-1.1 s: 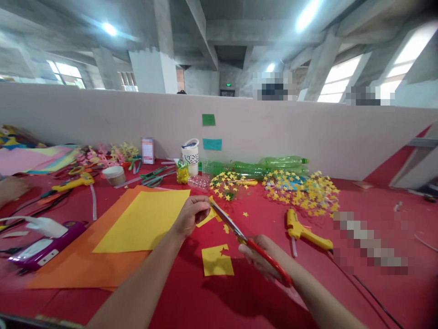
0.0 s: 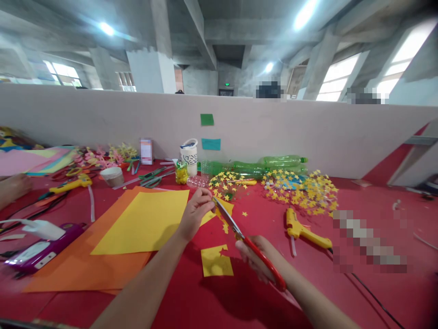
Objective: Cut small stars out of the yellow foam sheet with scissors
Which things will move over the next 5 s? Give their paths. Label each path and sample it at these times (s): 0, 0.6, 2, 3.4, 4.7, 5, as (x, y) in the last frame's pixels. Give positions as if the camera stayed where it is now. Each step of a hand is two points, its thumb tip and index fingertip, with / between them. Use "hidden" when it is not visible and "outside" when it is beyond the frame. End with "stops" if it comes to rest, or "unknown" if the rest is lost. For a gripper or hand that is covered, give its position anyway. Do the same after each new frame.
red-handled scissors: (244, 239) (246, 240) (269, 216) (245, 237) stops
yellow foam square with star cutouts: (223, 208) (220, 213) (242, 223) (212, 196) stops
left hand: (213, 202)/(214, 213) (212, 202)/(213, 214) (242, 229)/(248, 231) (218, 203)/(217, 208) stops
right hand: (236, 242)/(246, 259) (235, 242)/(248, 255) (253, 223)/(262, 236) (236, 242)/(249, 255) stops

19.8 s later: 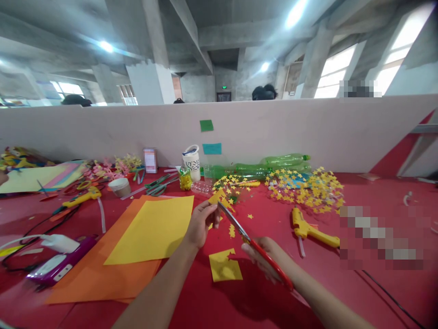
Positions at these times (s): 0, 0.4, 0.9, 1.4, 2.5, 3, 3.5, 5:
yellow foam square with star cutouts: (218, 200) (220, 202) (221, 205) (221, 206) (224, 208) (226, 207) (225, 208) (215, 202)

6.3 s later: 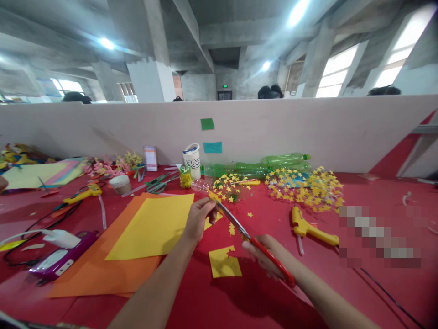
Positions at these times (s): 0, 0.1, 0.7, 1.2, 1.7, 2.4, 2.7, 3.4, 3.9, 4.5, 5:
red-handled scissors: (251, 239) (251, 240) (251, 240) (250, 240) (251, 241) (251, 240) (250, 240) (265, 219) (271, 216) (277, 212) (270, 214)
yellow foam square with star cutouts: (216, 199) (216, 199) (215, 200) (216, 202) (222, 204) (224, 202) (225, 204) (240, 225) (245, 224) (251, 222) (210, 217)
left hand: (215, 202)/(217, 211) (215, 202)/(217, 211) (214, 203)/(217, 211) (214, 203)/(213, 208) (218, 205)/(217, 211) (219, 205)/(218, 212) (219, 204)/(218, 209) (238, 220)/(238, 226) (228, 219)/(227, 227) (236, 220)/(237, 226) (205, 215)/(203, 216)
right hand: (242, 247)/(254, 259) (242, 247)/(255, 259) (242, 247)/(256, 258) (243, 247)/(256, 258) (243, 244)/(254, 259) (243, 240)/(253, 260) (241, 241)/(254, 259) (251, 228)/(259, 237) unknown

